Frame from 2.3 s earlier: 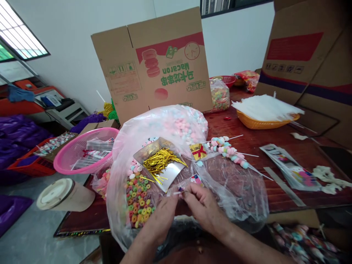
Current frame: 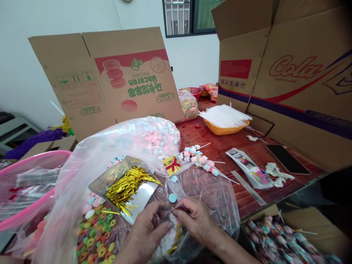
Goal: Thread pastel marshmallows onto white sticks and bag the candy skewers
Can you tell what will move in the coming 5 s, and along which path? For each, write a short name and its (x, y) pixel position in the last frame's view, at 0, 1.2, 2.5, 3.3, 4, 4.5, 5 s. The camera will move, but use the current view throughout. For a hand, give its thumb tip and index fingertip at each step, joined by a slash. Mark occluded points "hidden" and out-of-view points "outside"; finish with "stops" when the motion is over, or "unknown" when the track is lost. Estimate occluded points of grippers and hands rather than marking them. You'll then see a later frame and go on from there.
pastel marshmallow skewer: (207, 167) (201, 176) (200, 200) (186, 224) (173, 237) (167, 242) outside
clear printed candy sleeve: (165, 219) (156, 210) (159, 222) (158, 232) (161, 239) (163, 245) outside
left hand: (168, 221)/(171, 210) (150, 215)/(156, 214) (151, 223)/(157, 226) (186, 247)/(181, 227) (180, 262)/(178, 240) (185, 232)/(179, 244) (166, 250)/(168, 258)
right hand: (174, 211)/(177, 219) (221, 184)/(214, 183) (231, 202)/(219, 198) (215, 218)/(208, 225) (202, 231)/(197, 239) (189, 227)/(190, 234) (182, 219)/(186, 228)

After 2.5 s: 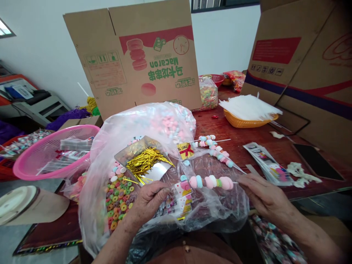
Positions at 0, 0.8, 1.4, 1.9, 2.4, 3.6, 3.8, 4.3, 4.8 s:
pastel marshmallow skewer: (211, 182) (196, 200) (183, 207) (177, 210) (165, 231) hidden hidden (122, 229) (124, 223)
clear printed candy sleeve: (173, 191) (171, 200) (173, 206) (175, 210) (165, 231) hidden hidden (122, 229) (125, 223)
left hand: (167, 191)/(171, 195) (194, 215)/(190, 200) (188, 225)/(187, 210) (194, 205)/(188, 213) (179, 213)/(179, 220) (165, 218)/(162, 218) (149, 216)/(154, 214) (126, 202)/(132, 205) (125, 197)/(131, 201)
right hand: (244, 188)/(233, 182) (226, 198)/(217, 203) (211, 206)/(206, 212) (199, 201)/(199, 207) (195, 193)/(197, 201) (168, 218)/(168, 220) (153, 210)/(159, 221) (151, 160)/(149, 163) (150, 157)/(149, 160)

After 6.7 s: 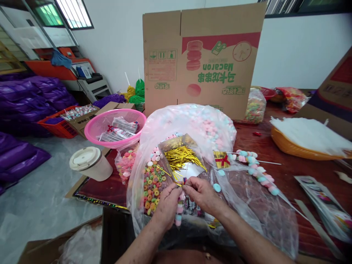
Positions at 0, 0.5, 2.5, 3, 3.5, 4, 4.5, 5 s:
pastel marshmallow skewer: (179, 207) (194, 223) (215, 173) hidden hidden hidden hidden hidden
clear printed candy sleeve: (179, 207) (194, 223) (215, 173) hidden hidden hidden hidden hidden
clear printed candy sleeve: hidden hidden hidden hidden hidden (232, 187) (225, 184) (234, 196)
gold twist tie: (178, 184) (198, 197) hidden hidden hidden hidden hidden hidden
left hand: (185, 187)/(185, 193) (199, 204)/(200, 193) (225, 199)/(216, 183) unknown
right hand: (183, 187)/(188, 194) (199, 209)/(200, 217) (224, 200)/(221, 209) unknown

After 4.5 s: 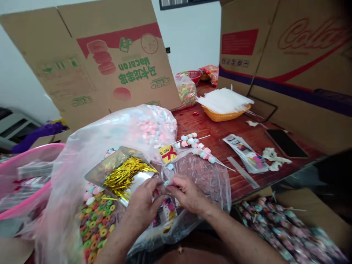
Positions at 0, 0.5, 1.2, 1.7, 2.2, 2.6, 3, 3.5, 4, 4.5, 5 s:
pastel marshmallow skewer: (203, 154) (203, 154) (210, 169) (220, 175) (197, 179) (176, 183) (172, 183) (179, 181) (186, 180) (171, 163) (159, 174)
clear printed candy sleeve: (162, 190) (174, 196) (159, 192) (162, 196) (143, 205) (137, 206) (133, 207) (133, 210) (141, 207) (146, 208) (149, 212)
left hand: (165, 192)/(165, 187) (168, 198)/(170, 200) (157, 194)/(160, 198) (159, 203)/(161, 205) (139, 209)/(144, 215) (132, 212)/(139, 217) (128, 213)/(135, 216) (127, 215)/(132, 214) (140, 210)/(145, 207) (144, 216)/(146, 228) (150, 213)/(151, 213)
right hand: (169, 186)/(174, 194) (190, 175)/(196, 188) (234, 181)/(228, 180) (243, 187)/(231, 184) unknown

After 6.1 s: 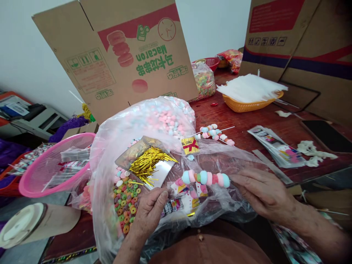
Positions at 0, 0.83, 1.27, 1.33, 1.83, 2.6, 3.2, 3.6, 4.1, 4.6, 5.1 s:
pastel marshmallow skewer: (206, 178) (211, 190) (214, 186) (218, 184) (214, 190) (199, 205) (193, 204) (178, 204) (173, 223) (159, 205) (162, 226)
clear printed candy sleeve: (173, 189) (177, 191) (179, 188) (178, 187) (180, 188) (184, 204) (185, 206) (177, 205) (173, 223) (159, 205) (162, 226)
left hand: (166, 194)/(172, 196) (172, 196)/(175, 202) (173, 194)/(176, 198) (171, 193)/(175, 197) (172, 192)/(175, 193) (213, 235)/(207, 192) (207, 216)/(203, 209) (189, 200)/(192, 191) (182, 197)/(186, 202) (171, 190)/(173, 188) (175, 203)/(174, 215)
right hand: (240, 185)/(226, 182) (247, 192)/(232, 192) (249, 189)/(238, 192) (252, 188)/(239, 187) (248, 195)/(236, 195) unknown

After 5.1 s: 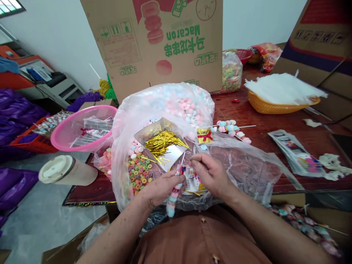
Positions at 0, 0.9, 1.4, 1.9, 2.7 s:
pastel marshmallow skewer: (175, 193) (157, 194) (174, 196) (178, 197) (184, 205)
clear printed candy sleeve: (175, 193) (157, 194) (174, 196) (178, 197) (184, 205)
gold twist tie: hidden (183, 188) (176, 178) (180, 175) (191, 181)
left hand: (189, 178)/(185, 188) (162, 175)/(161, 176) (179, 177)/(180, 178) (184, 178)/(182, 187) (192, 185)/(187, 173)
right hand: (190, 167)/(184, 170) (192, 190)/(190, 194) (183, 180)/(185, 186) (185, 179)/(183, 184) (190, 187)/(190, 195)

